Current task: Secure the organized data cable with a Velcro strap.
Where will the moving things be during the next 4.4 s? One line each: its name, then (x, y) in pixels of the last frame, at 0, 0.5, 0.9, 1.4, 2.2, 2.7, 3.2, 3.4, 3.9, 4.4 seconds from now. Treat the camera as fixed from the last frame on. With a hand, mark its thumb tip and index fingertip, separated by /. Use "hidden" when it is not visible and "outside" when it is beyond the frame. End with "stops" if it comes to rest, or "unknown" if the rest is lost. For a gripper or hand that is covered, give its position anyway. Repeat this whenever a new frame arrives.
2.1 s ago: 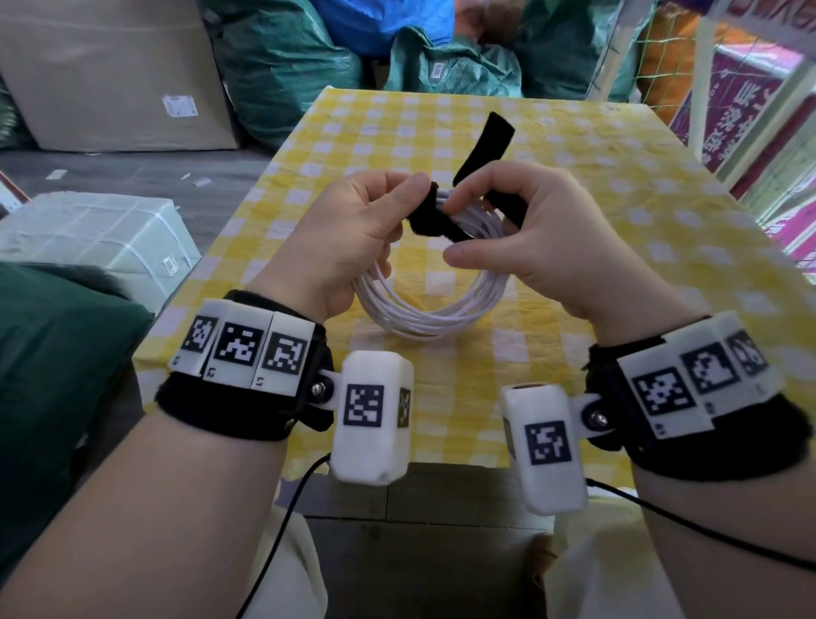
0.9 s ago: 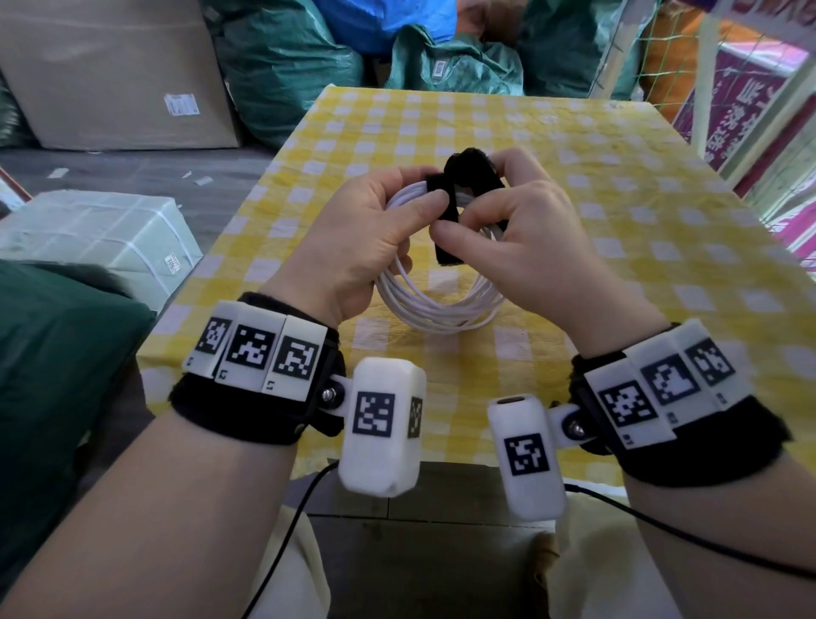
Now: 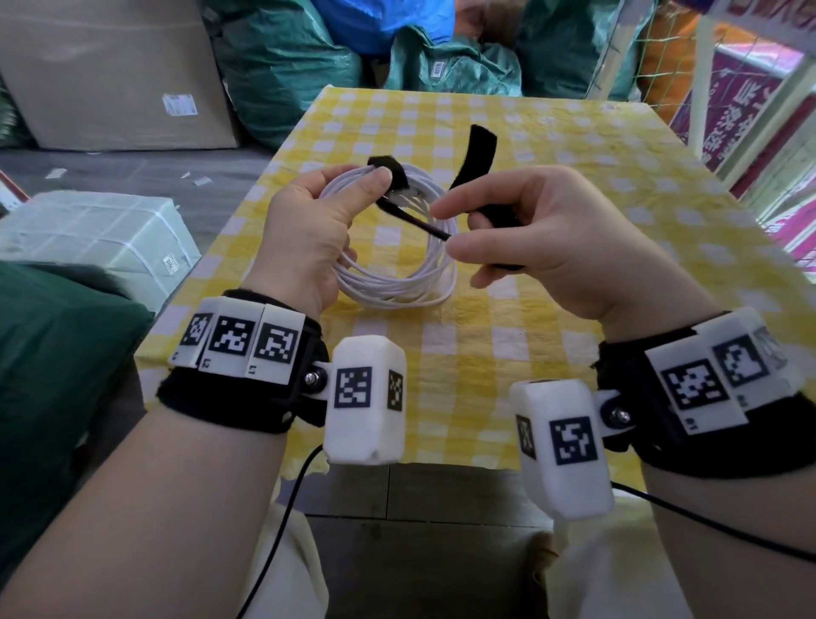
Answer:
coiled white data cable: (389, 236) (416, 256) (432, 286) (434, 244) (431, 235) (442, 257) (441, 260) stops
black Velcro strap: (431, 230) (458, 220) (480, 206) (438, 188) (415, 183) (442, 201) (450, 204) (449, 205) (442, 202) (451, 233)
left hand: (383, 166)/(369, 170) (414, 196)/(404, 185) (450, 231)/(451, 220) (416, 177)/(422, 176) (399, 168)/(407, 169) (425, 188)/(436, 193) (437, 185)/(450, 191) (436, 185)/(448, 176) (446, 219)/(447, 186) (441, 220)/(452, 207)
right hand: (447, 252)/(434, 219) (484, 200)/(483, 131) (507, 177)/(534, 94) (438, 230)/(422, 239) (507, 142)/(440, 199) (502, 139)/(433, 196) (452, 257)/(450, 180) (448, 248)/(449, 177) (458, 234)/(458, 175) (440, 238)/(443, 221)

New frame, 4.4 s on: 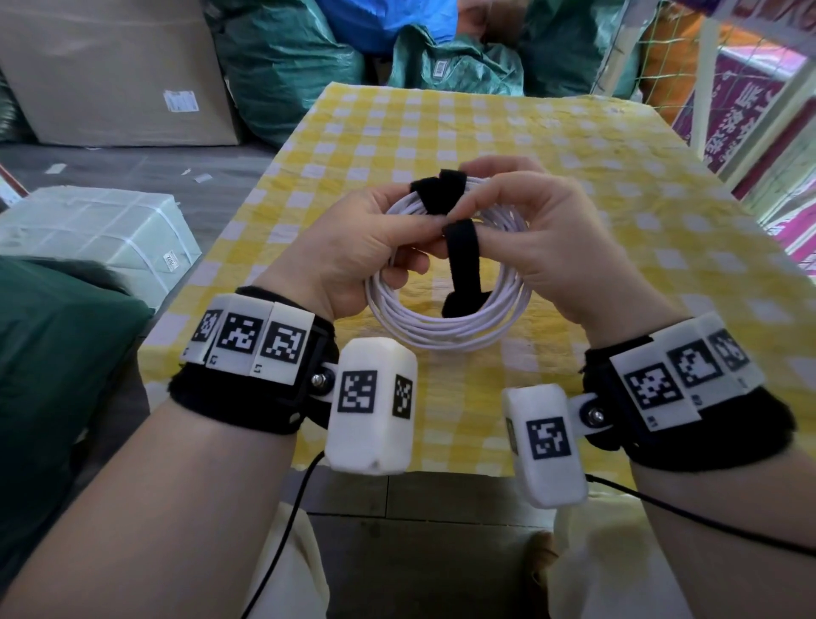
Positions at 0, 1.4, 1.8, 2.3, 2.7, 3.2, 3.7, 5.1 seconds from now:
coiled white data cable: (449, 264) (447, 298) (436, 280) (439, 289) (442, 292) (437, 288) (439, 323) (448, 295)
black Velcro strap: (458, 232) (465, 233) (440, 222) (450, 230) (442, 231) (457, 207) (472, 244) (458, 233)
left hand: (448, 220)/(458, 206) (438, 257)/(476, 224) (420, 240)/(424, 239) (426, 243)/(426, 245) (429, 250)/(431, 253) (430, 240)/(430, 229) (444, 283)/(457, 261) (439, 250)/(458, 219)
right hand: (447, 237)/(450, 221) (469, 226)/(455, 240) (457, 217)/(453, 233) (437, 266)/(458, 209) (427, 275)/(427, 262) (451, 210)/(471, 209) (456, 211)/(470, 218) (448, 218)/(451, 233)

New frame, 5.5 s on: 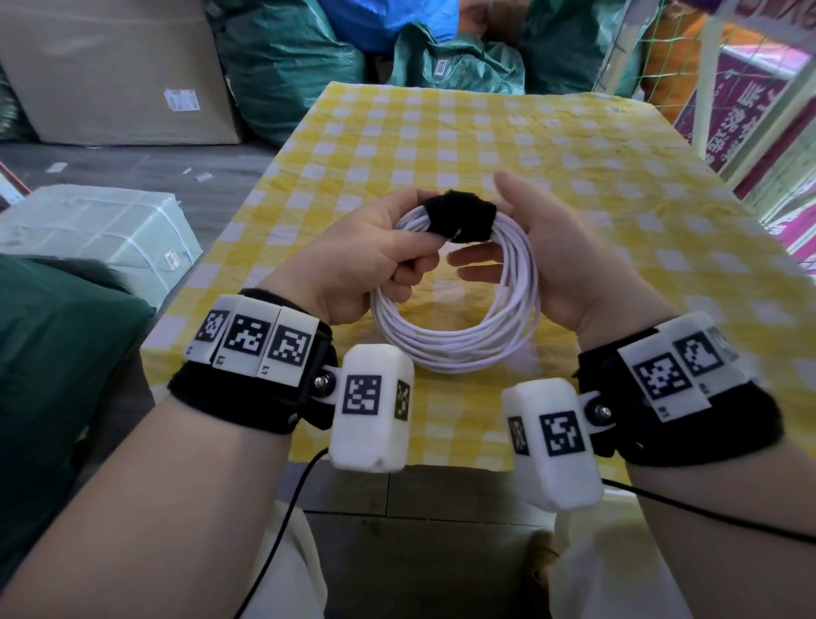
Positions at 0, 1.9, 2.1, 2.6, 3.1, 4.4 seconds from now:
coiled white data cable: (455, 287) (468, 294) (462, 293) (463, 291) (455, 293) (460, 312)
black Velcro strap: (460, 217) (481, 219) (478, 222) (477, 221) (468, 224) (475, 238)
left hand: (441, 240)/(460, 210) (469, 238)/(480, 201) (470, 235)/(481, 208) (468, 234)/(477, 210) (450, 244)/(465, 213) (454, 262)/(481, 237)
right hand: (482, 182)/(444, 216) (476, 205)/(470, 252) (464, 232)/(444, 228) (479, 240)/(450, 227) (484, 241)/(449, 233) (480, 246)/(475, 232)

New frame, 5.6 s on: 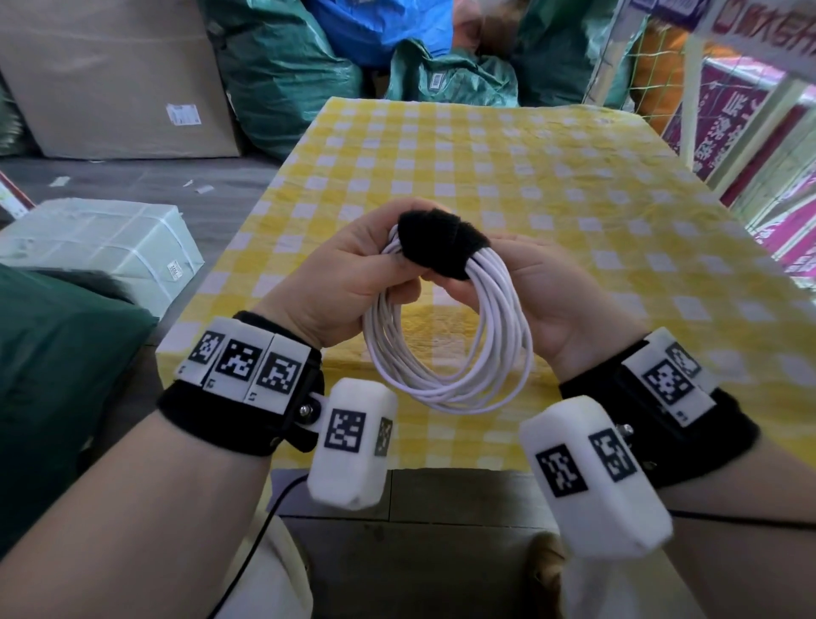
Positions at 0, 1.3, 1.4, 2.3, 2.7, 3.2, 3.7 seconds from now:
coiled white data cable: (446, 314) (435, 294) (438, 296) (450, 320) (449, 333) (492, 256) (472, 187)
black Velcro strap: (440, 241) (429, 235) (431, 236) (464, 256) (492, 251) (516, 173) (476, 147)
left hand: (453, 244)/(462, 219) (421, 246)/(429, 256) (423, 249)/(430, 261) (435, 265)/(450, 270) (468, 285)/(475, 255) (491, 199)/(492, 187) (442, 193)/(447, 195)
right hand: (457, 239)/(427, 243) (443, 283)/(441, 247) (441, 268)/(444, 246) (489, 232)/(482, 232) (506, 202)/(502, 219) (533, 132)/(503, 176) (509, 182)/(515, 167)

